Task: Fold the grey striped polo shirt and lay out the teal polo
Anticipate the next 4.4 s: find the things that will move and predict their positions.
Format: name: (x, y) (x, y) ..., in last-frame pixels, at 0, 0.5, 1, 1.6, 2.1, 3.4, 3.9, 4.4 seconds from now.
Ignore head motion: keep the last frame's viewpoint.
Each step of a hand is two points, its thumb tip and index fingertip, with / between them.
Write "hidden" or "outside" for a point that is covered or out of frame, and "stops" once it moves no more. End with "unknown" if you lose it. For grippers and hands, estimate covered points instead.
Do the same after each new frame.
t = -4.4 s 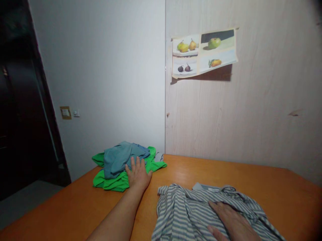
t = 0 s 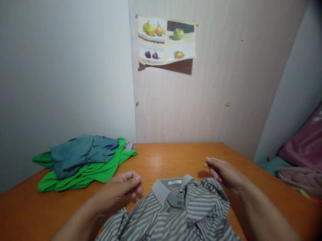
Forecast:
grey striped polo shirt: (174, 220) (172, 222) (167, 210) (164, 212) (172, 215) (165, 216) (169, 216) (174, 214)
left hand: (141, 178)/(140, 189) (142, 218)/(142, 215) (132, 167)/(129, 171) (130, 164)/(127, 167) (136, 200)/(137, 197) (108, 160)/(105, 159) (145, 172)/(144, 171) (158, 173)/(152, 174)
right hand: (207, 159)/(205, 168) (197, 192)/(201, 194) (203, 159)/(203, 162) (204, 158)/(205, 165) (216, 157)/(216, 158) (198, 162)/(199, 166) (194, 164)/(194, 169) unknown

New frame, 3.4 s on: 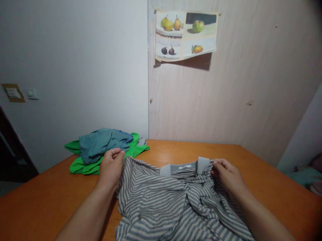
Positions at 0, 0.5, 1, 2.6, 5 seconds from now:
grey striped polo shirt: (179, 209) (182, 210) (186, 209) (187, 202) (185, 198)
left hand: (126, 151)/(122, 150) (158, 166)/(157, 165) (170, 168)/(163, 169) (149, 140)/(149, 142) (152, 148)/(150, 150)

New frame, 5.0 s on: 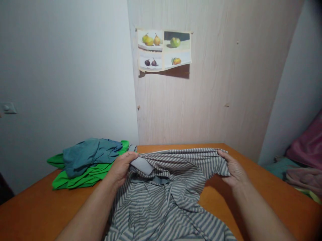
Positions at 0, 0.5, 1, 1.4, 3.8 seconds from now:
grey striped polo shirt: (169, 199) (168, 200) (172, 208) (168, 214) (161, 211)
left hand: (138, 155)/(137, 157) (139, 153)/(138, 155) (152, 145)/(152, 143) (149, 172)/(145, 167) (125, 171)/(126, 171)

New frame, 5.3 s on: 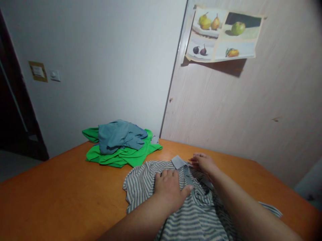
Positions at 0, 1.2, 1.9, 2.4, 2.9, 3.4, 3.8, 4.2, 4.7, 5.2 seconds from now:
grey striped polo shirt: (187, 209) (196, 215) (193, 209) (191, 209) (190, 207) (191, 208) (192, 209) (193, 209) (194, 211) (195, 212)
left hand: (192, 187)/(177, 178) (198, 211)/(184, 189) (187, 192)/(188, 192) (183, 185)/(187, 185) (184, 187)/(188, 187) (190, 182)/(192, 184) (192, 183)/(193, 184) (196, 183)/(195, 185) (195, 184)/(195, 185) (193, 183)/(194, 185)
right hand: (192, 157)/(192, 159) (205, 166)/(205, 166) (199, 187)/(193, 186) (198, 188)/(193, 186) (198, 189)/(194, 187) (199, 187)/(196, 188) (200, 185)/(196, 186) (198, 182)/(199, 188) (201, 183)/(199, 185) (201, 183)/(201, 186)

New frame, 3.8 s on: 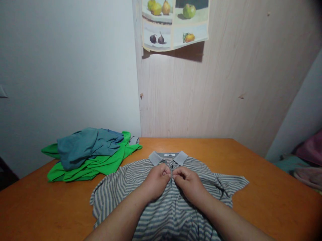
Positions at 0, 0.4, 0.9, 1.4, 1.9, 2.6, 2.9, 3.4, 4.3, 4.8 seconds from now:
left hand: (169, 176)/(170, 177) (171, 176)/(171, 178) (171, 176)/(171, 178) (169, 176)/(171, 178) (170, 177)/(171, 178) (169, 180)/(172, 178) (170, 179)/(171, 178) (168, 181)/(169, 174) (172, 178)/(167, 171) unknown
right hand: (175, 177)/(173, 178) (171, 175)/(175, 180) (176, 174)/(176, 177) (176, 174)/(177, 178) (175, 175)/(176, 178) (175, 181)/(176, 183) (174, 182)/(174, 183) (174, 183)/(175, 182) (174, 184)/(174, 184) (174, 185)/(174, 185)

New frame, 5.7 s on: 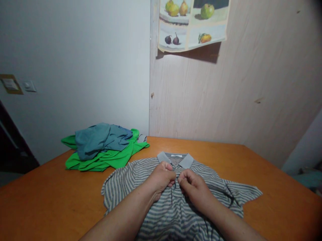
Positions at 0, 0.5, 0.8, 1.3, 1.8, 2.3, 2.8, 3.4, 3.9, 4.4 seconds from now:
left hand: (175, 179)/(172, 170) (175, 178)/(172, 170) (179, 182)/(175, 170) (175, 199)/(181, 188) unknown
right hand: (180, 179)/(180, 184) (180, 178)/(181, 184) (181, 179)/(182, 182) (188, 172)/(189, 177) (187, 185)/(185, 185) (180, 183)/(187, 189) (185, 180)/(188, 185) (183, 180)/(185, 181) stops

